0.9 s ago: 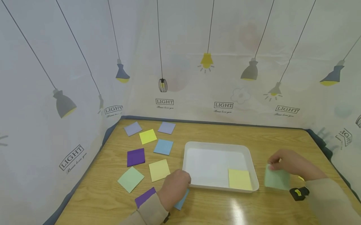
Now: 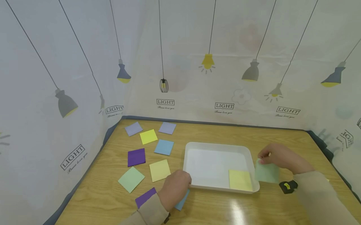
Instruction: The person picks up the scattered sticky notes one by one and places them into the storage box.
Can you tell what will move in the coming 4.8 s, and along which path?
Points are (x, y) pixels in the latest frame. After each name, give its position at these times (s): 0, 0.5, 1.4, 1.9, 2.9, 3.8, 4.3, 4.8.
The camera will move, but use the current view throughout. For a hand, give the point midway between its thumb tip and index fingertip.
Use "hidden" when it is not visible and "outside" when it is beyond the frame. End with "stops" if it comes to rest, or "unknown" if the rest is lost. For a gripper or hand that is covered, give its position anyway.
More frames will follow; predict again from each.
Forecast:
light green sticky note pad: (267, 171) (259, 167) (248, 163) (244, 162) (240, 162) (238, 161) stops
right hand: (256, 158) (249, 155) (238, 151) (235, 151) (231, 151) stops

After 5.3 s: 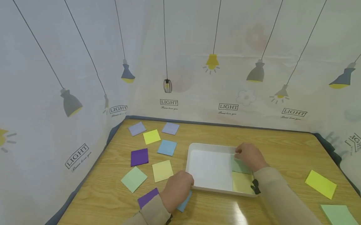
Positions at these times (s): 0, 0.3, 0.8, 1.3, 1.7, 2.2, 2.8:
right hand: (234, 153) (235, 151) (242, 153) (250, 158) (259, 161) (273, 169) (292, 179)

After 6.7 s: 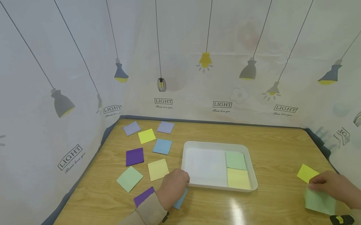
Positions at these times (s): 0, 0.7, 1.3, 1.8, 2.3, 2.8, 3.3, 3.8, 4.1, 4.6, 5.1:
light green sticky note pad: hidden (290, 176) (275, 168) (264, 161) (254, 157) (244, 158) (239, 160) (236, 159) stops

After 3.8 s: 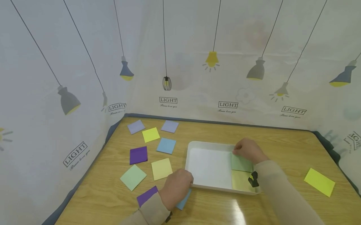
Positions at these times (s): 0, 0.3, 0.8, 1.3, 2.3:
right hand: (231, 150) (230, 151) (230, 152) (231, 151) (249, 152)

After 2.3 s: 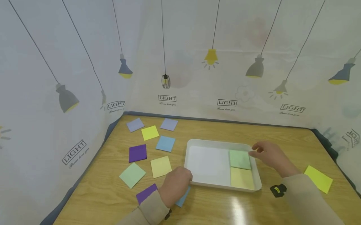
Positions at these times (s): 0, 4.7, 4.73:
bright yellow sticky note pad: (319, 179) (296, 166) (296, 166)

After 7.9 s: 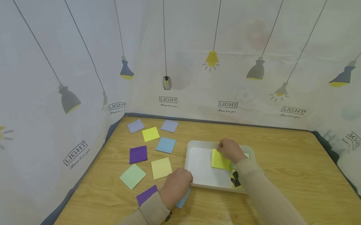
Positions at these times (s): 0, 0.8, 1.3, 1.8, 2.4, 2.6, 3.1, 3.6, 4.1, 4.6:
right hand: (217, 148) (217, 150) (216, 151) (219, 149) (227, 154) (230, 158) (238, 168) (245, 186) (249, 192) (248, 190)

